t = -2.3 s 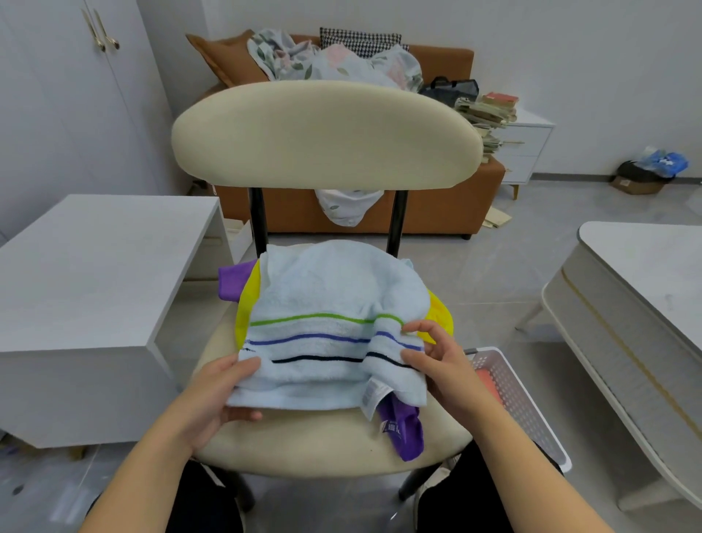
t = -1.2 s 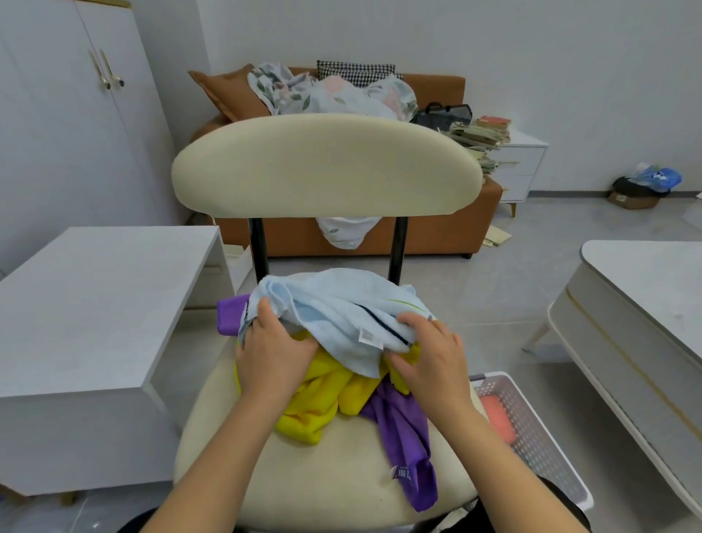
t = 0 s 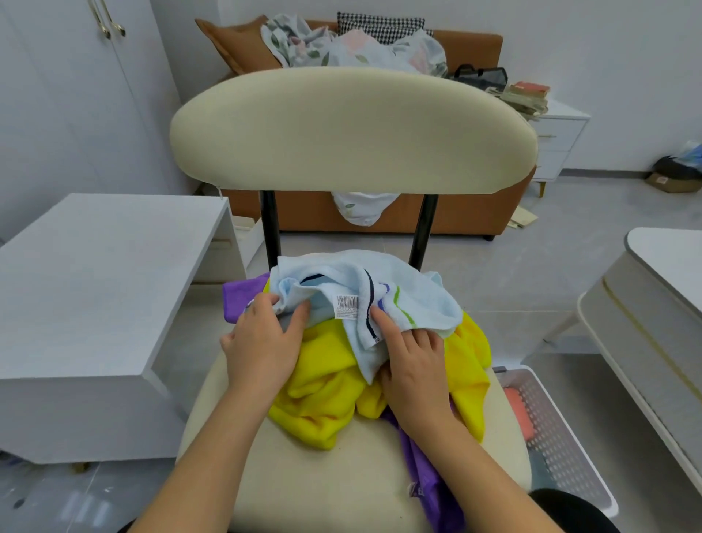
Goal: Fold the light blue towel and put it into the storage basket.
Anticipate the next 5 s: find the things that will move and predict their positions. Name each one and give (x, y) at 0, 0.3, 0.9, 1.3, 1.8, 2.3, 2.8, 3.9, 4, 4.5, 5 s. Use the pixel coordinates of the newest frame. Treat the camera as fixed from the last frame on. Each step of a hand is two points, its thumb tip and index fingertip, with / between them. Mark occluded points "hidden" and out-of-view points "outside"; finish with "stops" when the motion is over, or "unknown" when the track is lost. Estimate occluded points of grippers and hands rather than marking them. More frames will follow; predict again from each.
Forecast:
light blue towel: (362, 299) (366, 295) (375, 258) (401, 224) (419, 201) (393, 259) (381, 267) (365, 274) (363, 272) (378, 275) (388, 247)
left hand: (300, 299)/(278, 299) (292, 292)/(277, 297) (200, 236)/(207, 220) (151, 113)/(162, 95) outside (174, 40)/(191, 68) (180, 73)/(189, 95) (190, 88)/(214, 106) (177, 93)/(203, 113) (201, 130)/(206, 137) (224, 94)/(201, 96)
right hand: (390, 352)/(380, 304) (401, 340)/(395, 305) (551, 250)/(537, 220) (645, 147)/(635, 125) outside (605, 158)/(528, 100) (586, 165)/(539, 157) (521, 171)/(511, 163) (530, 174)/(540, 170) (536, 156)/(524, 147) (559, 110)/(528, 97)

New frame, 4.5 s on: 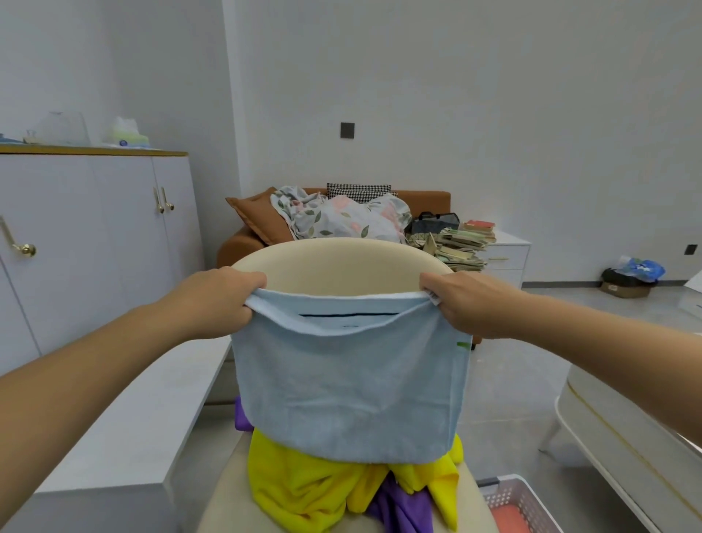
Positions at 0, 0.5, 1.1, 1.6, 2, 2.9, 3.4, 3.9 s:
light blue towel: (351, 376) (354, 357) (357, 359) (361, 327) (378, 330) (376, 333) (380, 320) (376, 337)
left hand: (251, 297)/(255, 302) (269, 284)/(258, 286) (264, 260)/(255, 268) (283, 222)/(270, 239) (287, 220)/(276, 238) (275, 237)/(265, 230) (262, 222)/(237, 211) (253, 221)/(242, 198)
right hand: (434, 300)/(427, 296) (433, 282)/(420, 275) (440, 287)/(389, 289) (480, 252)/(494, 250) (496, 242)/(496, 246) (500, 240)/(505, 244) (505, 215)/(520, 218) (532, 215)/(541, 211)

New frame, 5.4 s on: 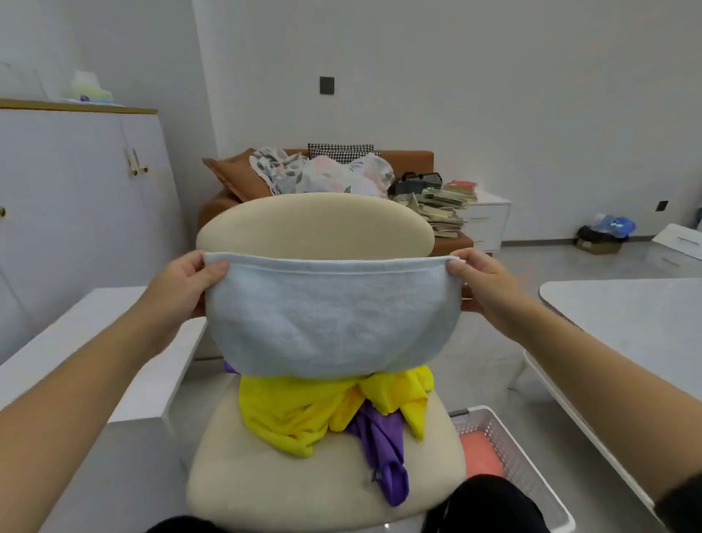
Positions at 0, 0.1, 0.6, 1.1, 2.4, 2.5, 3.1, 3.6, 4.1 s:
light blue towel: (332, 315) (337, 342) (334, 385) (336, 390) (335, 362) (334, 357) (339, 333) (345, 354) (336, 361)
left hand: (226, 259)/(238, 264) (232, 293)/(240, 302) (247, 343)/(251, 347) (263, 352)/(267, 356) (255, 322)/(263, 322) (250, 321)/(259, 320) (234, 284)/(234, 279) (231, 293)/(236, 309) (254, 315)/(259, 333)
right hand: (447, 260)/(439, 267) (442, 286)/(436, 294) (415, 331)/(411, 335) (400, 336)/(398, 342) (414, 310)/(408, 318) (420, 308)/(414, 315) (459, 273)/(447, 272) (455, 285)/(449, 297) (410, 309)/(408, 330)

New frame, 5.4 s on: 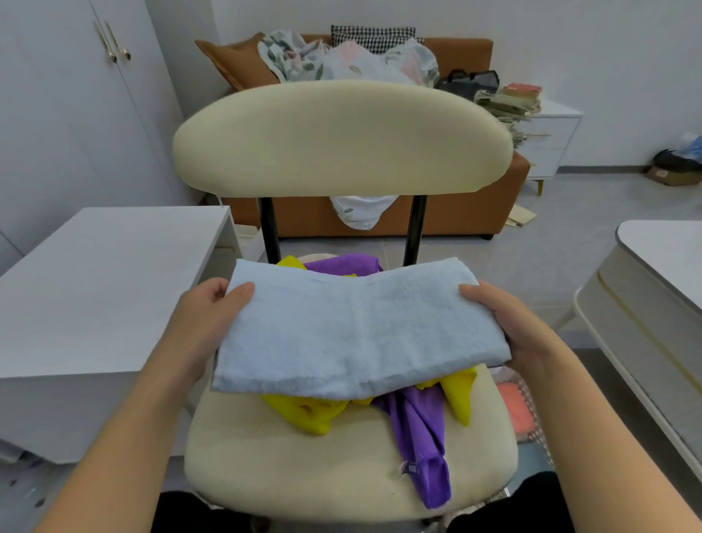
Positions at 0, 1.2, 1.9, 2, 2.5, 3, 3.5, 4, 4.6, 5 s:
light blue towel: (358, 331) (367, 325) (361, 335) (363, 336) (365, 341) (362, 346) (362, 379) (365, 384) (361, 379) (360, 396)
left hand: (255, 283)/(248, 301) (324, 316)/(328, 317) (297, 359)/(305, 332) (298, 368)/(306, 353) (307, 325)/(306, 351) (313, 390)/(303, 326) (278, 429)/(296, 430) (284, 412)/(283, 431) (277, 422)/(264, 436) (296, 530)/(302, 494)
right hand: (454, 288)/(443, 288) (398, 408)/(368, 333) (395, 367)/(376, 347) (407, 371)/(385, 356) (402, 357)/(393, 349) (405, 391)/(410, 346) (416, 460)/(390, 456) (443, 478)/(410, 470) (448, 464)/(434, 446) (441, 462)/(407, 436)

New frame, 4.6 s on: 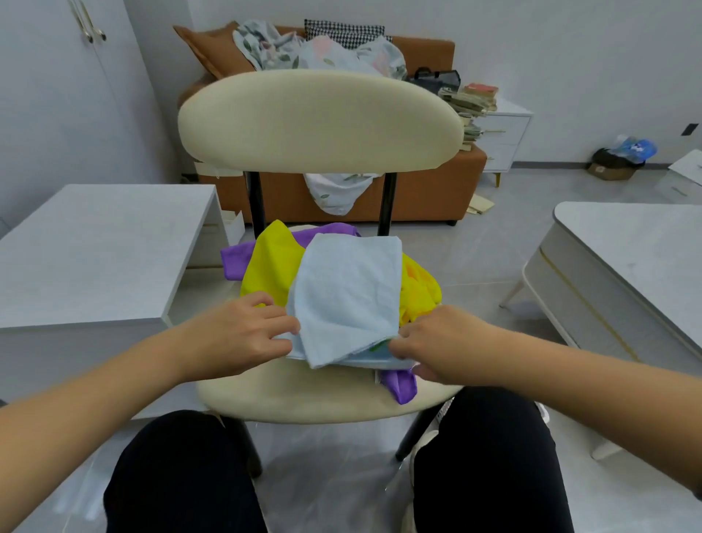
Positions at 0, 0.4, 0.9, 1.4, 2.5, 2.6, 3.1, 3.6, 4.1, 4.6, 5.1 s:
light blue towel: (348, 301) (347, 313) (341, 316) (341, 318) (346, 321) (344, 321) (344, 323) (340, 326) (345, 321) stops
left hand: (284, 334)/(274, 344) (302, 410)/(304, 390) (380, 391)/(380, 383) (379, 409)/(379, 404) (315, 355)/(301, 359) (301, 347)/(294, 353) (294, 356)/(294, 352) (283, 367)/(263, 354) (340, 330)/(338, 290) (285, 394)/(318, 354) (299, 410)/(321, 351)
right hand: (414, 359)/(404, 350) (408, 351)/(384, 340) (407, 361)/(399, 354) (409, 380)/(386, 382) (386, 378)/(391, 375) (384, 376)/(389, 377) (369, 418)/(386, 367) (371, 421)/(386, 366) (360, 346)/(368, 314) (398, 386)/(358, 355) (370, 375)/(346, 353)

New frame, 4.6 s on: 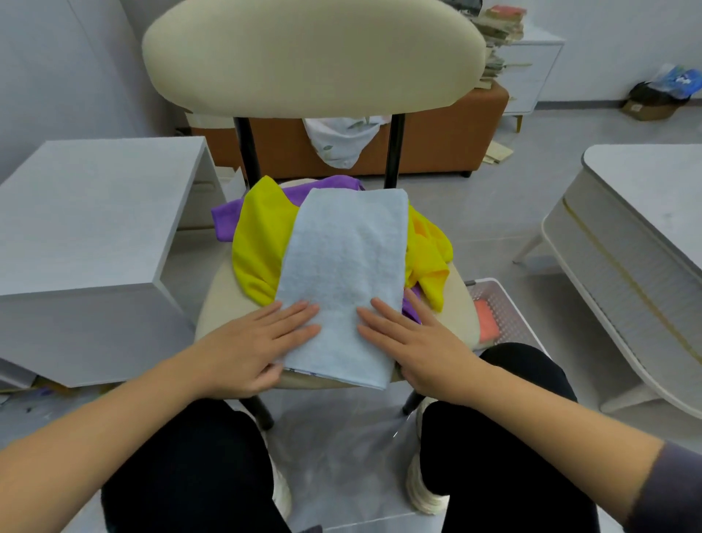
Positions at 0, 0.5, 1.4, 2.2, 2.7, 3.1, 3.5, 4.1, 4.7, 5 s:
light blue towel: (344, 285) (345, 284) (348, 269) (353, 249) (350, 247) (352, 235) (358, 210) (343, 245) (345, 227) (350, 241)
left hand: (285, 360)/(319, 319) (300, 377)/(321, 316) (301, 307)/(321, 288) (298, 233)/(291, 263) (279, 264)/(310, 239) (290, 259)/(308, 223) (294, 195)/(307, 184) (298, 219)/(293, 243) (306, 222)/(295, 202) (305, 237)/(304, 216)
right hand: (404, 351)/(361, 319) (374, 341)/(348, 319) (389, 311)/(367, 283) (398, 254)/(408, 272) (399, 290)/(385, 252) (389, 264)/(384, 235) (405, 235)/(399, 213) (386, 226)/(396, 249) (387, 232)/(387, 211) (397, 223)/(399, 192)

